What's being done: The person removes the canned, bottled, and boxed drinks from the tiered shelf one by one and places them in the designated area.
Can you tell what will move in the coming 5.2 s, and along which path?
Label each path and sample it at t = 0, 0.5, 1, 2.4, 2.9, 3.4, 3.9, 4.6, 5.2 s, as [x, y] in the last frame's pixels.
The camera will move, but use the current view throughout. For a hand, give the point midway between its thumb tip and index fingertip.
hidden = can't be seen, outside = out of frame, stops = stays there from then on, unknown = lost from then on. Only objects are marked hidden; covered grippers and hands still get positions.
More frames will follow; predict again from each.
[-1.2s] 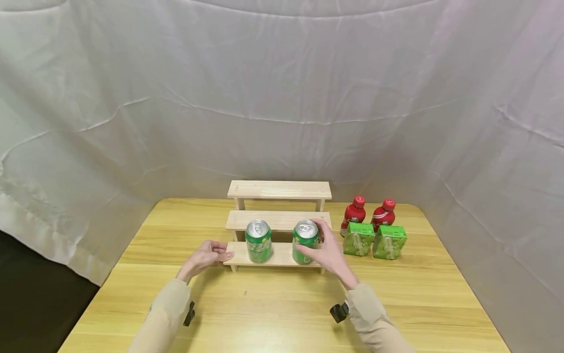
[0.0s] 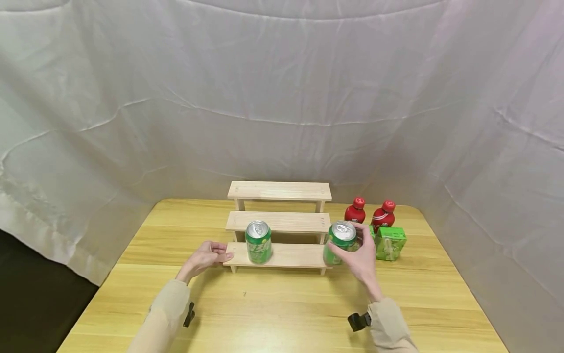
green soda can: [339, 243] [376, 247] [397, 257] [399, 263] stops
green soda can: [258, 242] [258, 242] [258, 242] [258, 242] [258, 242] [258, 242] [259, 242] [258, 241] [271, 240]
right hand: [341, 234] [378, 238] [401, 247] [392, 238] [336, 225] [282, 231] [261, 232] [257, 233] [270, 230]

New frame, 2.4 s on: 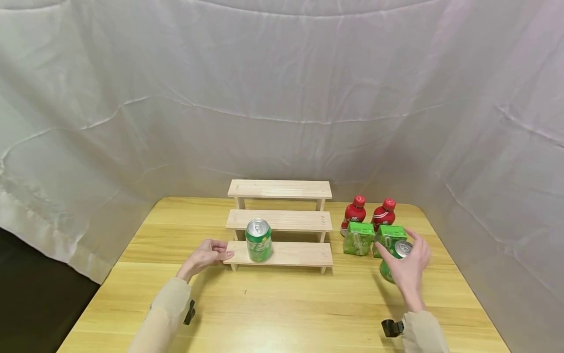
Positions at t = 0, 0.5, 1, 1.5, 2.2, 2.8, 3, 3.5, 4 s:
green soda can: [259, 240] [259, 240] [259, 240] [259, 240] [259, 240] [271, 238] [281, 238] [317, 239] [351, 242]
right hand: [393, 237] [336, 224] [282, 229] [261, 231] [257, 232] [270, 229] [280, 228] [318, 228] [353, 233]

